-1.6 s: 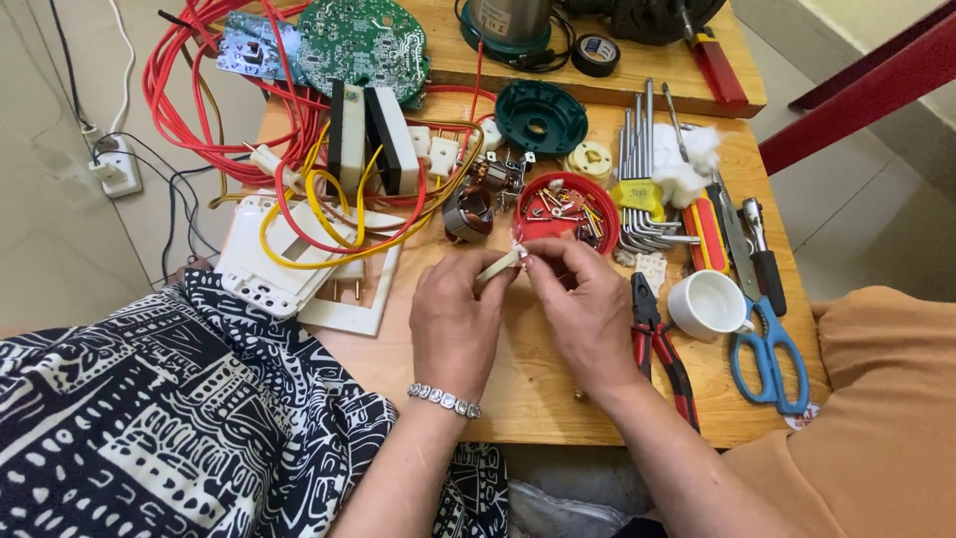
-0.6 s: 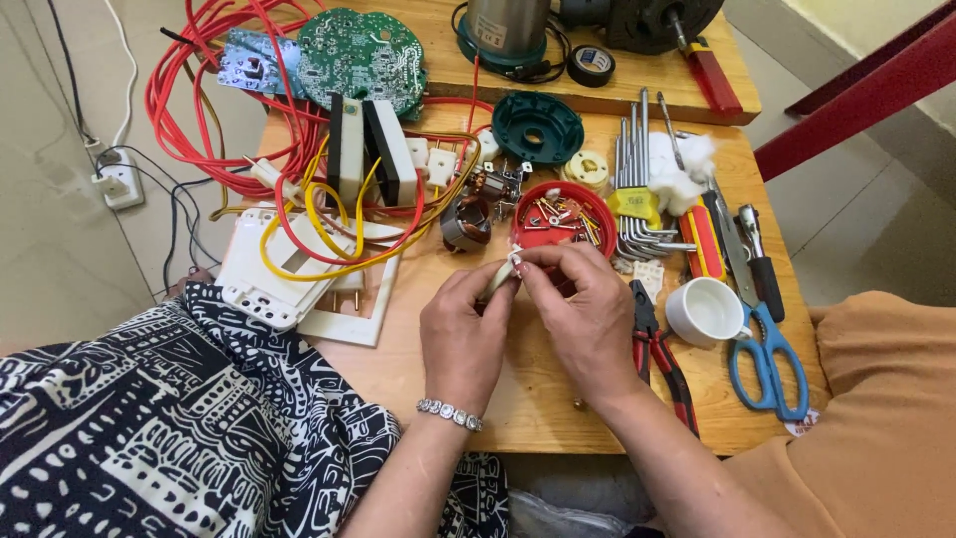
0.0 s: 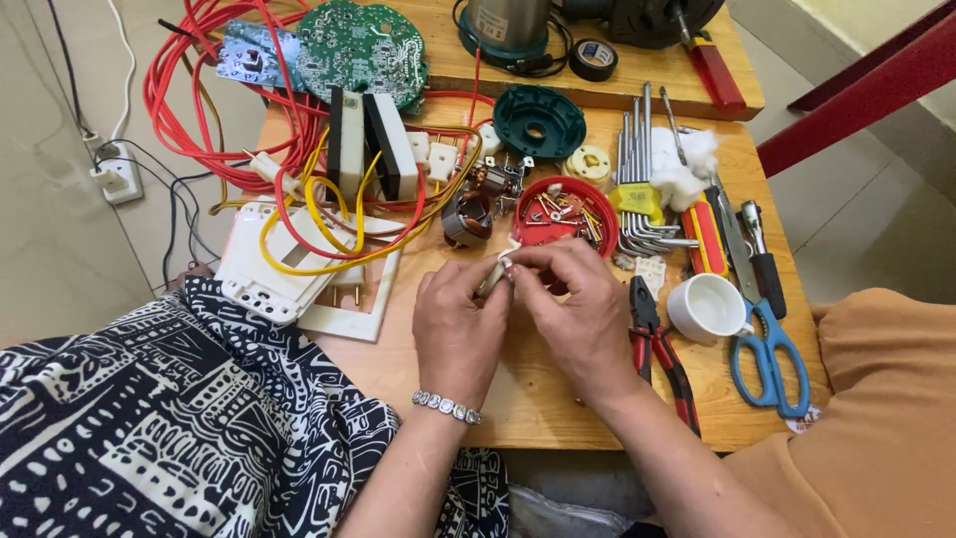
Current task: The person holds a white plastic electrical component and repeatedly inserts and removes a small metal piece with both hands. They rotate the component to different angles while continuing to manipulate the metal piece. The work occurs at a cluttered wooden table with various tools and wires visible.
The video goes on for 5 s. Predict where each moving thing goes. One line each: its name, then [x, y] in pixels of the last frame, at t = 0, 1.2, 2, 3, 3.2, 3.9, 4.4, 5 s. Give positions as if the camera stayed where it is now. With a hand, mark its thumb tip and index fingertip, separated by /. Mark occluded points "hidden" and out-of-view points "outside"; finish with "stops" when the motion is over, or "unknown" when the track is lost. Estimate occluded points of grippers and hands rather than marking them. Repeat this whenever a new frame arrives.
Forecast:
round white plastic component: [493, 276] [482, 279] [490, 269] [489, 268] [498, 256] [497, 268] stops
small white cotton wad: [508, 254] [497, 266] [520, 251] [515, 256] [532, 244] [532, 240] [512, 246] [506, 251]
right hand: [512, 272]/[507, 258] [502, 277]/[496, 262] [527, 270]/[523, 253] [526, 267]/[518, 254] [536, 253]/[530, 235] [538, 242]/[537, 223] [521, 261]/[515, 247] [514, 265]/[507, 252]

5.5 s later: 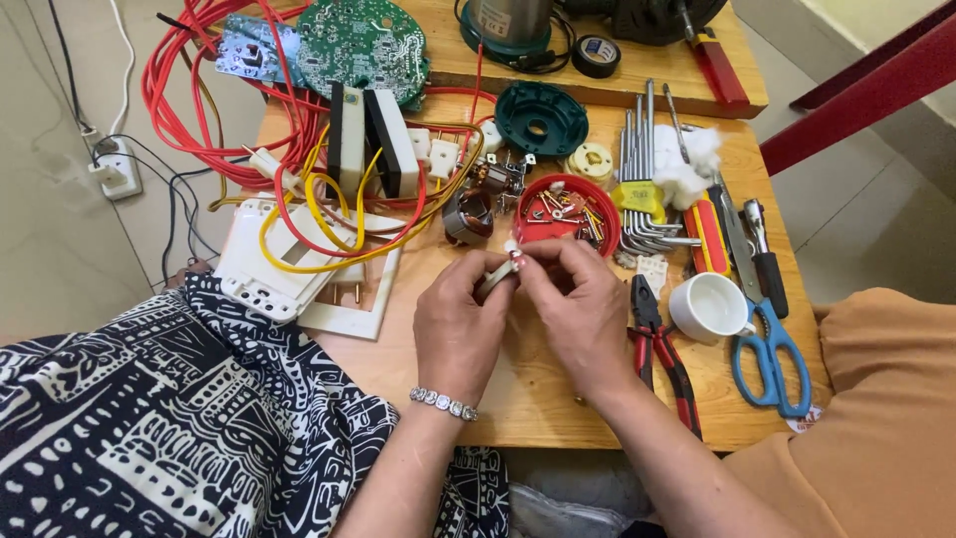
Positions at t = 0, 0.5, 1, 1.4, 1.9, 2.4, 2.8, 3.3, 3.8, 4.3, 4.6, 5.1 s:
left hand: [513, 282]/[511, 271] [518, 280]/[509, 271] [513, 280]/[514, 265] [507, 282]/[510, 264] [508, 275]/[507, 264] [509, 277]/[510, 265] [506, 276]/[508, 267] [507, 278]/[509, 265] [509, 281]/[504, 269] [510, 285]/[495, 269] [512, 279]/[494, 264] [509, 279]/[493, 258]
right hand: [515, 264]/[513, 254] [530, 262]/[526, 251] [536, 258]/[527, 241] [514, 269]/[511, 253] [525, 264]/[521, 250] [532, 260]/[535, 251] [516, 263]/[516, 252] [527, 265]/[526, 253] [519, 270]/[514, 258] stops

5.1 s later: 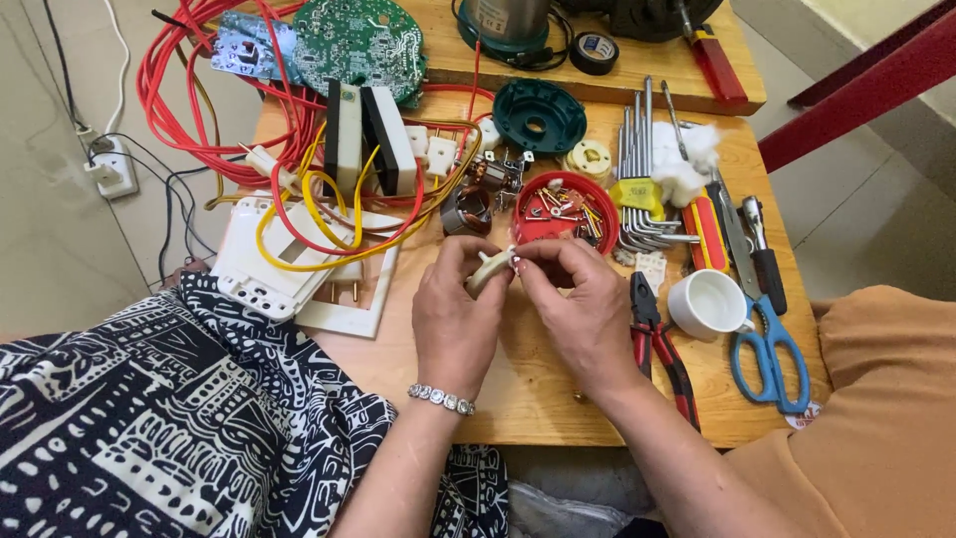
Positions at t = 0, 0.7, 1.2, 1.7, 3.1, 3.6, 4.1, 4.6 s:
left hand: [510, 275]/[494, 254] [509, 276]/[494, 229] [512, 261]/[494, 232] [497, 251]/[482, 230] [496, 253]/[482, 231] [487, 246]/[472, 225] [492, 251]/[480, 228] [497, 250]/[484, 228]
right hand: [520, 266]/[516, 253] [521, 269]/[518, 254] [533, 256]/[532, 241] [534, 261]/[528, 241] [526, 265]/[518, 251] [525, 267]/[522, 252] [530, 263]/[530, 245] [530, 255]/[535, 240]

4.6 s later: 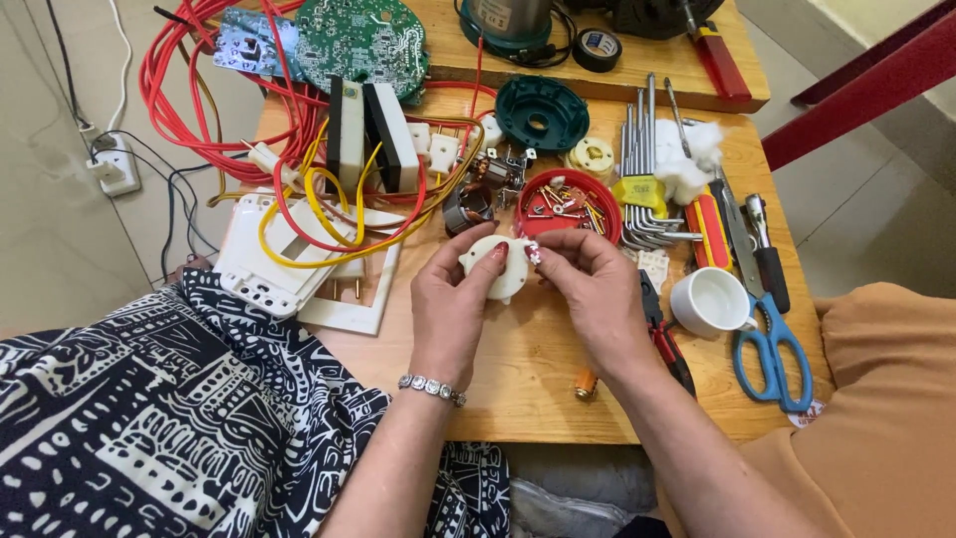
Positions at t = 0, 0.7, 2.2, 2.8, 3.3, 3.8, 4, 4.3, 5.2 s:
round white plastic component: [496, 267] [498, 270] [492, 261] [503, 255] [494, 254] [501, 257] [513, 243] [517, 250] [503, 256]
left hand: [501, 249]/[488, 227] [503, 253]/[489, 227] [496, 243]/[482, 222] [485, 234]/[491, 222] [480, 228]/[489, 233] [479, 232]/[493, 240] [518, 244]/[506, 228] [543, 268]/[510, 219] [538, 280]/[498, 234]
right hand: [533, 253]/[538, 239] [532, 257]/[533, 249] [539, 265]/[532, 258] [534, 259]/[529, 258] [517, 265]/[509, 256] [512, 268]/[509, 259] [538, 250]/[531, 244] [546, 243]/[542, 242] [534, 260]/[529, 254]

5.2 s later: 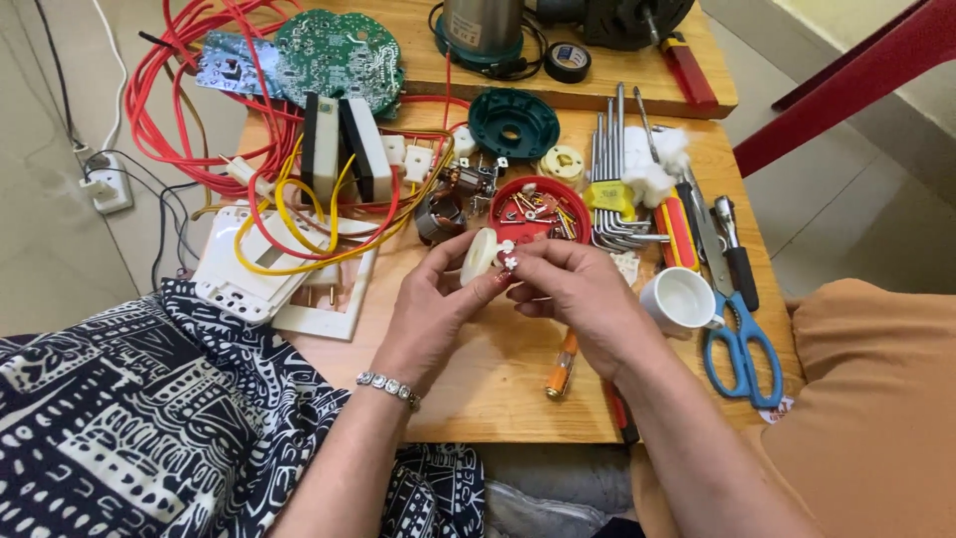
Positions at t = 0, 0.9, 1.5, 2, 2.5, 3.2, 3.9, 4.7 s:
round white plastic component: [480, 259] [479, 260] [478, 261] [475, 260] [479, 262] [502, 281] [503, 287] [511, 286]
small white cotton wad: [505, 248] [508, 238] [525, 232] [523, 244] [514, 244] [505, 252] [502, 259] [518, 255]
left hand: [513, 280]/[476, 237] [470, 242]/[485, 261] [467, 244]/[479, 268] [463, 241]/[474, 262] [473, 246]/[482, 268] [501, 268]/[509, 277] [502, 272]/[514, 276] [511, 264]/[517, 247]
right hand: [508, 261]/[505, 256] [519, 242]/[513, 240] [538, 237]/[532, 237] [529, 251]/[532, 239] [519, 254]/[523, 247] [518, 262]/[513, 245] [516, 269]/[505, 255] [525, 272]/[523, 255]

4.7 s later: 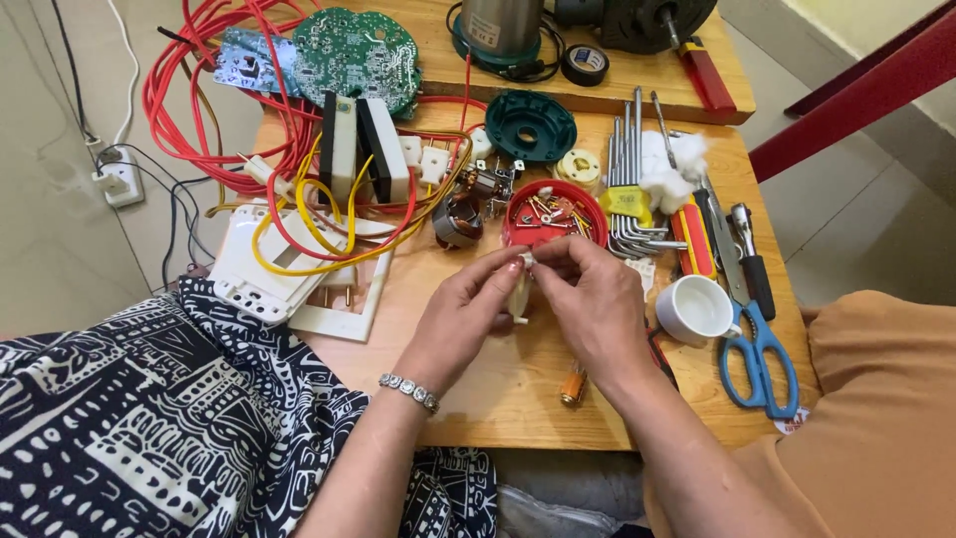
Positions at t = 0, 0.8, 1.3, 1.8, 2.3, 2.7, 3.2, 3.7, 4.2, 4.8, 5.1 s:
round white plastic component: [520, 290] [515, 284] [511, 281] [512, 282] [495, 262] [494, 263] [499, 266] [520, 278] [491, 257] [503, 265] [494, 257]
small white cotton wad: [527, 259] [521, 253] [519, 248] [518, 250] [505, 253] [509, 252] [514, 250] [520, 249] [502, 278] [515, 265] [512, 267]
left hand: [521, 268]/[526, 250] [506, 258]/[511, 251] [507, 258]/[509, 264] [524, 266]/[513, 247] [487, 246]/[485, 231] [490, 246]/[485, 228] [501, 247]/[498, 230] [505, 253]/[519, 241] [472, 236]/[482, 222] [486, 241]/[497, 229] [468, 235]/[494, 237]
right hand: [535, 276]/[532, 259] [528, 264]/[525, 249] [526, 260]/[520, 242] [529, 270]/[529, 254] [513, 271]/[502, 259] [514, 282]/[506, 272] [514, 283]/[503, 280] [527, 255]/[523, 244] [506, 275]/[504, 266] [521, 263]/[518, 255] [520, 267]/[514, 258]

